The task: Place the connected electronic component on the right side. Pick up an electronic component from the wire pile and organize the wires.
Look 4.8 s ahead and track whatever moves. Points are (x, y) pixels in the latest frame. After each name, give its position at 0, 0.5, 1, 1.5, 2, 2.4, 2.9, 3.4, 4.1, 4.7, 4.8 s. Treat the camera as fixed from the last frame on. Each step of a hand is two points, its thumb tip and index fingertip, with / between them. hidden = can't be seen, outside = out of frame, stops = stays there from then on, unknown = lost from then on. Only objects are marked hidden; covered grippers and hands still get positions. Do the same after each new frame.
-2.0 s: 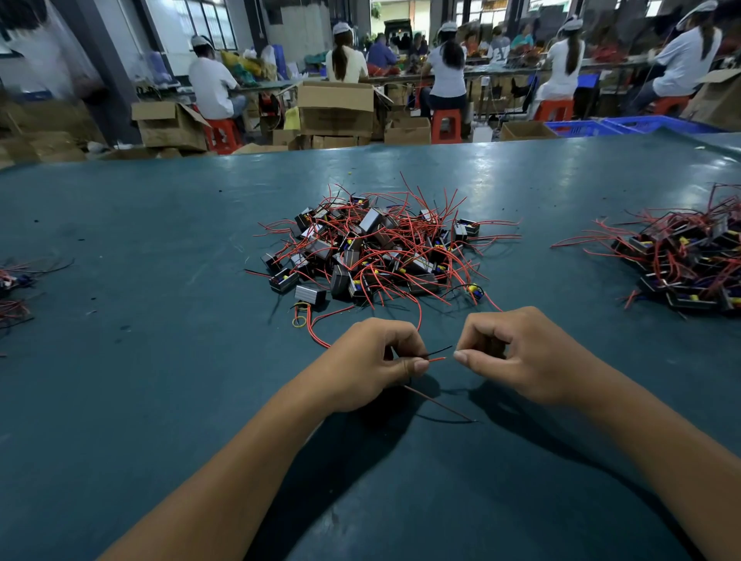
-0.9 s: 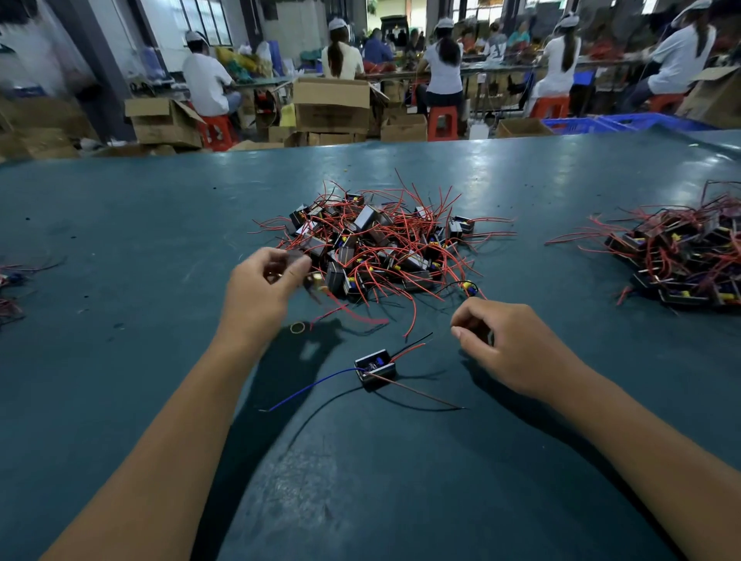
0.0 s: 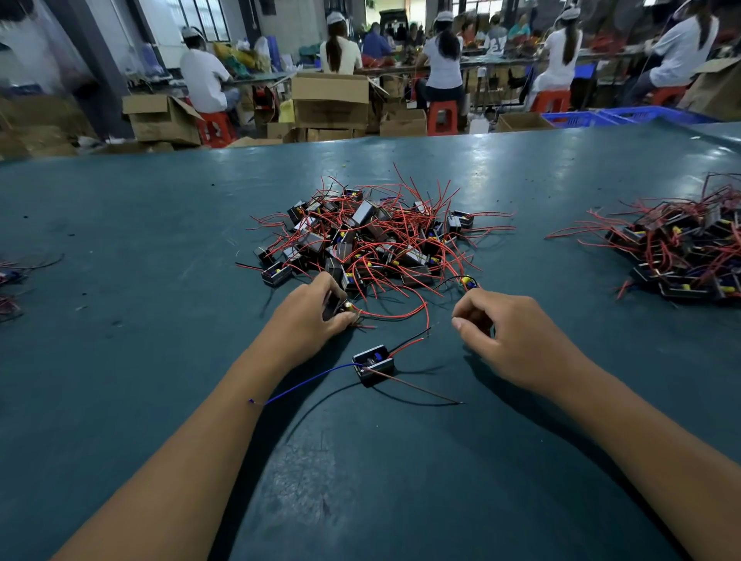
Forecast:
black plastic casing: (331, 304) (315, 285) (377, 306) (383, 316) (414, 310) (418, 318) (426, 324) (429, 326) (410, 328) (413, 324) (410, 320)
small yellow and blue circuit board with red wires: (347, 309) (344, 288) (422, 309) (442, 305) (429, 319) (427, 320) (433, 319) (437, 322) (412, 323) (414, 320) (413, 316)
yellow rubber band: (354, 315) (349, 285) (429, 303) (454, 302) (442, 315) (432, 319) hidden hidden (421, 326) (422, 331) (425, 325)
left hand: (356, 312)/(341, 300) (346, 290)/(335, 287) (420, 315)/(398, 300) (385, 298)/(406, 305) (424, 319)/(436, 292) (432, 324)/(447, 297) (429, 346)/(447, 306) (434, 347)/(447, 307) (412, 330)/(431, 313) (412, 325)/(429, 281) (408, 318)/(426, 274)
right hand: (455, 321)/(460, 326) (466, 303)/(468, 309) (438, 312)/(432, 305) (441, 321)/(439, 298) (429, 334)/(431, 309) (431, 336)/(429, 309) (432, 325)/(444, 331) (437, 326)/(445, 335) (424, 333)/(425, 328) (419, 337)/(428, 340) (424, 330)/(438, 329)

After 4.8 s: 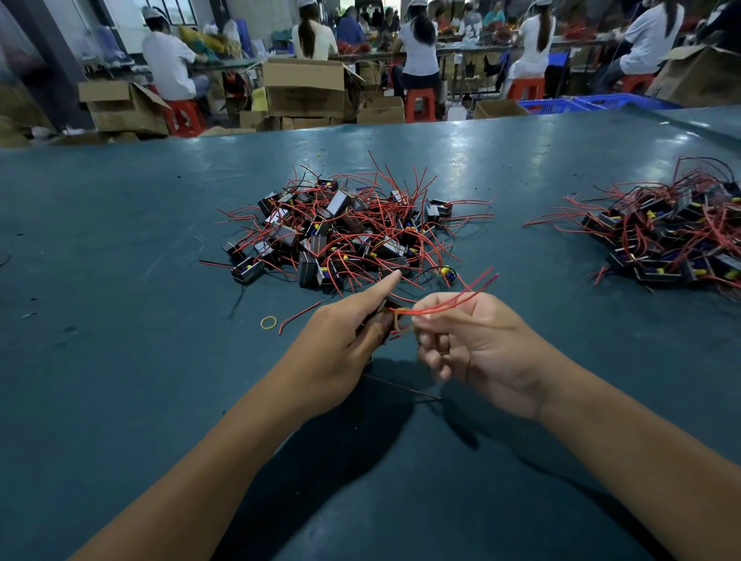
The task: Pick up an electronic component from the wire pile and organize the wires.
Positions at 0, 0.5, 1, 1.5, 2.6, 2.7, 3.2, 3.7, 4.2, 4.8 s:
black plastic casing: (386, 316) (318, 290) (344, 299) (327, 295) (418, 323) (416, 329) (409, 324) (415, 343) (423, 365) (419, 359)
small yellow and blue circuit board with red wires: (389, 311) (324, 283) (343, 292) (325, 288) (421, 317) (418, 320) (412, 317) (417, 338) (425, 357) (423, 353)
yellow rubber band: (401, 322) (440, 289) (421, 338) (420, 316) hidden hidden hidden (420, 316) stops
left hand: (384, 313)/(402, 266) (320, 285)/(338, 258) (348, 283)/(368, 263) (335, 283)/(342, 280) (380, 301)/(382, 306) (403, 318)/(396, 321) (385, 314)/(385, 327) (399, 322)/(395, 333) (412, 340)/(414, 344) (403, 342)/(401, 344)
right hand: (400, 326)/(415, 324) (444, 290)/(452, 301) (438, 300)/(441, 308) (422, 326)/(410, 297) (426, 329)/(425, 308) (421, 332)/(423, 311) (417, 327)/(417, 306) (420, 349)/(418, 324) (544, 205)/(536, 190) (411, 359)/(414, 326)

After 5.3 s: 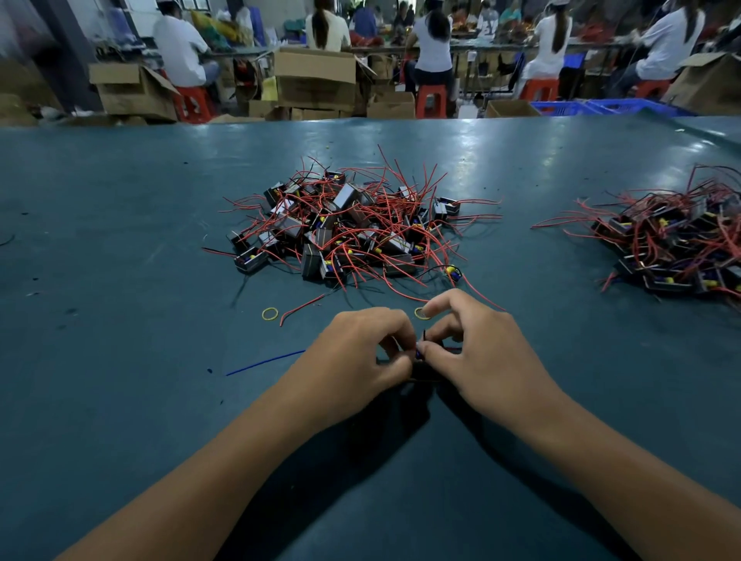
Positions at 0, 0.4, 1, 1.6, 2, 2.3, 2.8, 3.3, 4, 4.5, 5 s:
black module with blue and brown wires: (358, 361) (358, 361) (358, 363) (350, 370) (347, 376) (358, 380) (360, 379) (364, 379) (372, 377) (375, 376) (379, 372)
left hand: (409, 354)/(410, 352) (371, 305)/(381, 304) (385, 332)/(400, 323) (383, 340)/(388, 344) (398, 341)/(385, 335) (412, 344)/(395, 343) (415, 343)/(400, 345) (398, 328)/(395, 336) (398, 331)/(397, 339) (407, 333)/(405, 343) (407, 332)/(405, 342)
right hand: (419, 343)/(422, 317) (427, 344)/(425, 342) (430, 349)/(417, 350) (422, 347)/(426, 337) (419, 346)/(418, 352) (414, 340)/(409, 339) (412, 348)/(410, 334) (414, 344)/(412, 348) (416, 327)/(413, 332) stops

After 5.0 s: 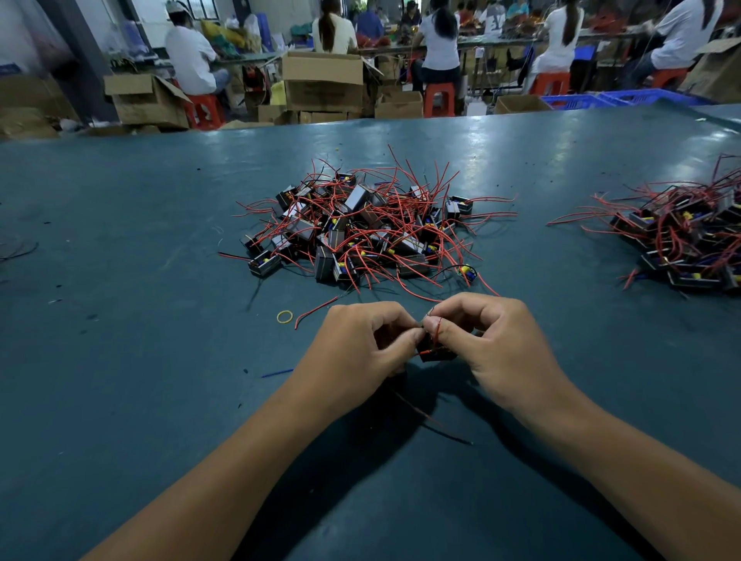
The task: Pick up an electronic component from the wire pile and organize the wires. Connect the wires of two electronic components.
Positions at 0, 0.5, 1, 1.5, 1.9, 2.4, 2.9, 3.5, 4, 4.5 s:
black plastic casing: (435, 346) (437, 346) (438, 344) (439, 345) (438, 345) (441, 350) (446, 353) (445, 355) stops
small yellow and blue circuit board with red wires: (434, 340) (437, 339) (438, 338) (439, 340) (438, 338) hidden hidden (452, 345) stops
left hand: (418, 330)/(416, 340) (420, 334)/(420, 307) (424, 334)/(422, 307) (424, 334)/(422, 308) (424, 335)/(424, 312) (417, 313)/(412, 332) (404, 334)/(397, 353) (415, 334)/(414, 326) (412, 334)/(410, 338) (416, 333)/(411, 337)
right hand: (425, 321)/(428, 329) (426, 322)/(429, 330) (426, 322)/(426, 328) (426, 321)/(427, 326) (426, 320)/(429, 328) (417, 333)/(420, 337) (413, 335)/(421, 345) (422, 340)/(423, 341) stops

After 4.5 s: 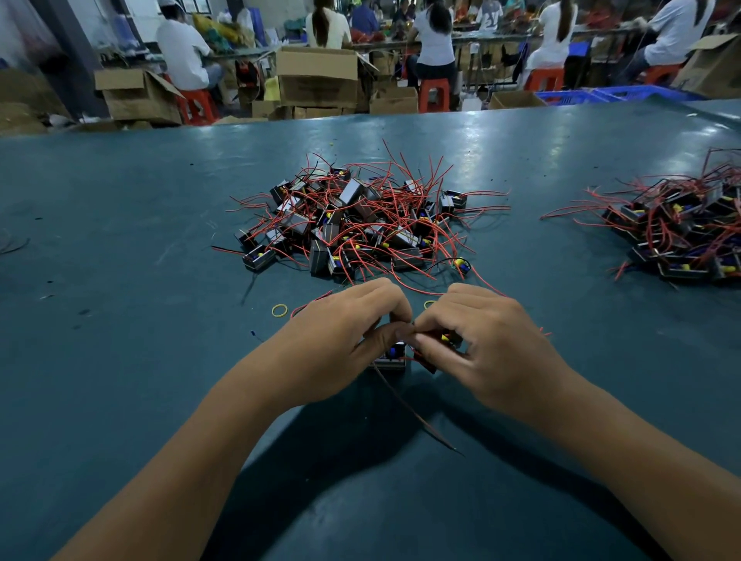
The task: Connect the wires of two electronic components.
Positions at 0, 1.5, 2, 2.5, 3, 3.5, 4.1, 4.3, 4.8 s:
black module with blue and brown wires: (389, 357) (392, 353) (396, 359) (396, 357) (398, 356) (399, 356) (397, 353) (399, 351) (374, 343)
black plastic casing: (437, 350) (436, 345) (436, 351) (438, 351) hidden hidden (445, 344) (447, 340) (452, 330)
small yellow and blue circuit board with red wires: (443, 338) (444, 334) (444, 339) (446, 339) hidden hidden hidden hidden (458, 320)
left hand: (410, 324)/(405, 328) (401, 324)/(406, 311) (401, 329)/(406, 323) (408, 326)/(403, 327) (399, 330)/(396, 346) (399, 324)/(396, 342) (399, 323)/(399, 339) (388, 305)/(396, 320) (412, 326)/(406, 330)
right hand: (411, 334)/(419, 334) (416, 328)/(418, 330) (414, 340)/(418, 338) (412, 328)/(420, 334) (408, 327)/(419, 335) (412, 316)/(427, 333) (414, 317)/(426, 329) (420, 315)/(428, 324) (428, 314)/(433, 318)

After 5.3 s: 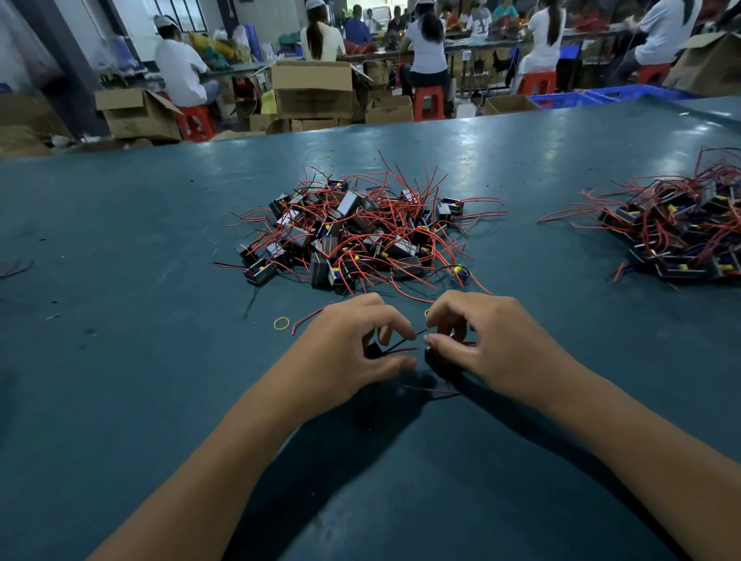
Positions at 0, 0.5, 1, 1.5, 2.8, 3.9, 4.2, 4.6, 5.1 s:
black module with blue and brown wires: (373, 352) (373, 348) (371, 355) (372, 359) (383, 361) (388, 361) stops
black plastic casing: (446, 353) (447, 355) (441, 360) (442, 358) (440, 353) (432, 350) stops
left hand: (412, 359)/(410, 342) (413, 352)/(405, 350) (409, 346)/(403, 346) (407, 331)/(403, 338) (411, 330)/(403, 327) (413, 330)/(407, 319) (416, 328)/(402, 310) (415, 333)/(397, 309) (410, 334)/(412, 309)
right hand: (424, 338)/(431, 325) (453, 315)/(452, 317) (427, 350)/(427, 349) (424, 332)/(419, 331) (422, 324)/(417, 328) (420, 326)/(412, 331) (415, 325)/(411, 325) (414, 324)/(410, 325) (414, 326)/(414, 333)

